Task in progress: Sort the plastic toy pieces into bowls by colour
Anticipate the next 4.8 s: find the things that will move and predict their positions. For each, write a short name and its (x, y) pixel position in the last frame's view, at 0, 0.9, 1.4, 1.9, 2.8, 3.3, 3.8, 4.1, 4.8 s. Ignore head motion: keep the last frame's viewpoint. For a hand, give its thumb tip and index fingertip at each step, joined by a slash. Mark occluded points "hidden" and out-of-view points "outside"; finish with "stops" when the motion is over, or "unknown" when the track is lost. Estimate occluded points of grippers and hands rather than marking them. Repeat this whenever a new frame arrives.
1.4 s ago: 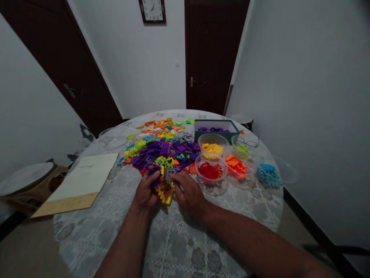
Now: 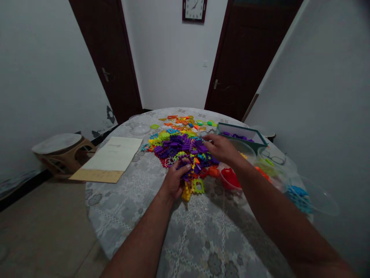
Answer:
purple toy piece: hidden (189, 174) (188, 175) (206, 164) hidden hidden hidden hidden hidden
yellow toothed piece: hidden (196, 173) (196, 173) (195, 174) (198, 178) (224, 154) hidden hidden hidden
yellow square lattice piece: (187, 191) (188, 192) (187, 195) (187, 193) (189, 195) (189, 192) (189, 190) (197, 174) hidden
left hand: (194, 166)/(189, 162) (191, 162)/(195, 167) (185, 158)/(196, 168) (191, 163)/(196, 168) (198, 174)/(201, 167) (194, 170)/(196, 167) (190, 164)/(189, 164) (189, 164)/(188, 164) (190, 166)/(195, 163)
right hand: (206, 143)/(201, 139) (238, 129)/(235, 128) (196, 179)/(187, 175) (214, 165)/(210, 162) (205, 181)/(196, 175) (229, 155)/(227, 154) (193, 195)/(191, 180) (207, 181)/(202, 173) (211, 169)/(207, 163)

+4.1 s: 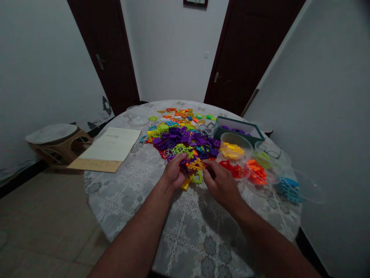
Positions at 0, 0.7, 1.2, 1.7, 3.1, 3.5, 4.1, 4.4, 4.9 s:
small orange piece: (188, 166) (190, 166) (195, 169) (259, 158) hidden hidden hidden hidden hidden
purple toy piece: hidden (184, 164) (185, 166) (192, 167) (237, 127) hidden hidden hidden hidden
purple frame piece: hidden hidden hidden hidden (194, 166) (194, 162) (202, 167) (225, 141) hidden
left hand: (188, 155)/(186, 155) (188, 157)/(194, 154) (188, 159)/(195, 155) (191, 163)/(192, 158) (192, 161)/(193, 156) (192, 158)/(191, 152) (193, 158)/(191, 155) (179, 154)/(177, 152) (162, 152)/(159, 148)
right hand: (205, 171)/(200, 164) (209, 160)/(205, 154) (195, 175)/(191, 165) (254, 160)/(255, 151) (243, 132)/(240, 129) (214, 157)/(210, 154) (211, 169)/(208, 170) (232, 142)/(228, 141) (195, 181)/(201, 159)

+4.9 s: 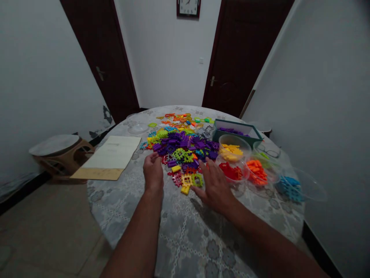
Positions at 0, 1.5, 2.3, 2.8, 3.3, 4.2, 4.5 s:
red gear: (177, 179) (180, 181) (184, 196) stops
left hand: (162, 157)/(159, 153) (179, 159)/(172, 153) (187, 162)/(184, 160) (192, 158)/(187, 156) (193, 157)/(189, 157) (192, 158)/(190, 157) (194, 163)/(190, 157)
right hand: (195, 185)/(200, 162) (185, 168)/(190, 157) (190, 167)/(188, 159) (191, 165)/(188, 162) (187, 168)/(185, 164) (192, 164)/(194, 150) (199, 161)/(198, 149)

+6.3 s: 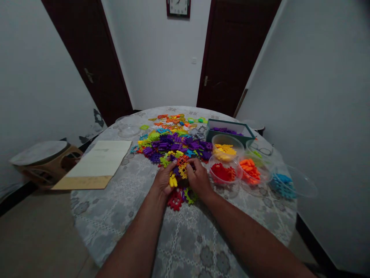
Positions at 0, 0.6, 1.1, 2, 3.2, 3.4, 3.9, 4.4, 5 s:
orange square lattice piece: (183, 161) (179, 162) (182, 162) (218, 155) hidden hidden hidden hidden hidden
solid purple gear: hidden (176, 172) (179, 171) (186, 174) (191, 165) (193, 164) (212, 164) (230, 117) hidden
small yellow connector: (172, 182) (171, 183) (173, 183) (175, 189) stops
small yellow connector: (175, 179) (174, 179) (173, 178) (177, 183) (180, 176) stops
left hand: (179, 162)/(176, 156) (176, 161)/(173, 158) (179, 161)/(176, 158) (185, 165)/(183, 159) (181, 159)/(186, 166) (183, 161)/(185, 166) (184, 163)/(183, 167) (183, 164)/(182, 167) (186, 165)/(187, 164)

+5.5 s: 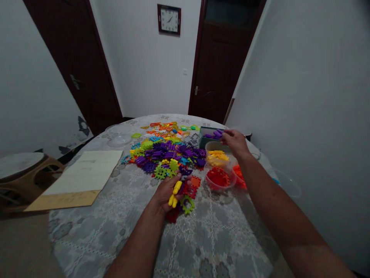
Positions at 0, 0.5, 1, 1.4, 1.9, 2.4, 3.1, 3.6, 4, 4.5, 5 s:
purple toy piece: (186, 177) (185, 173) (200, 161) (217, 137) hidden hidden hidden hidden hidden hidden hidden
lime green flat piece: hidden hidden hidden hidden (181, 177) (239, 148) hidden hidden hidden hidden hidden
grey toothed piece: hidden hidden hidden (187, 184) (188, 184) (189, 185) (187, 183) (206, 172) (203, 131) hidden hidden
small yellow connector: (173, 201) (173, 205) (173, 204) (173, 206) (173, 210) (174, 206) (173, 207) (172, 201) (170, 199) (170, 195) (175, 190)
small yellow connector: (177, 188) (179, 192) (179, 191) (179, 192) (182, 197) (182, 193) (181, 195) (177, 187) (173, 186) (170, 183) (171, 179)
left hand: (183, 175)/(181, 172) (187, 178)/(187, 176) (186, 179)/(188, 173) (188, 180)/(189, 175) (194, 184)/(193, 189) (188, 180)/(189, 171) (187, 177)/(190, 175) (182, 174)/(187, 173) (176, 171)/(181, 171) (166, 169)/(174, 170) (171, 174)/(174, 169)
right hand: (220, 135)/(219, 133) (188, 173)/(184, 172) (205, 160)/(205, 162) (218, 135)/(218, 131) (183, 174)/(179, 174) (246, 146)/(246, 146) (192, 187)/(185, 184) (213, 172)/(210, 173) (206, 136)/(204, 133) (185, 195)/(180, 186) (178, 195)/(172, 190)

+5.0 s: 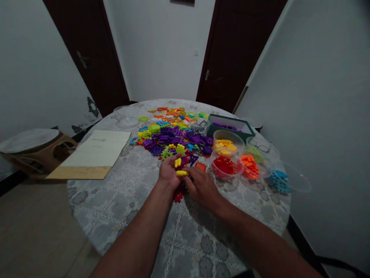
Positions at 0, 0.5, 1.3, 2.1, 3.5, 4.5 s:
small yellow connector: (182, 173) (234, 141) hidden hidden hidden hidden
small yellow connector: (178, 162) (186, 159) (196, 162) (232, 134) hidden hidden
red toothed piece: hidden (188, 169) (191, 176) (188, 175) (193, 160) (231, 163)
left hand: (178, 158)/(181, 153) (189, 161)/(186, 150) (196, 162)/(197, 158) (193, 160)/(192, 159) (193, 163)/(192, 155) (177, 151)/(178, 152)
right hand: (185, 178)/(179, 172) (233, 139)/(233, 131) (196, 170)/(194, 157) (228, 136)/(230, 127) (224, 144)/(219, 137) (239, 164)/(232, 158)

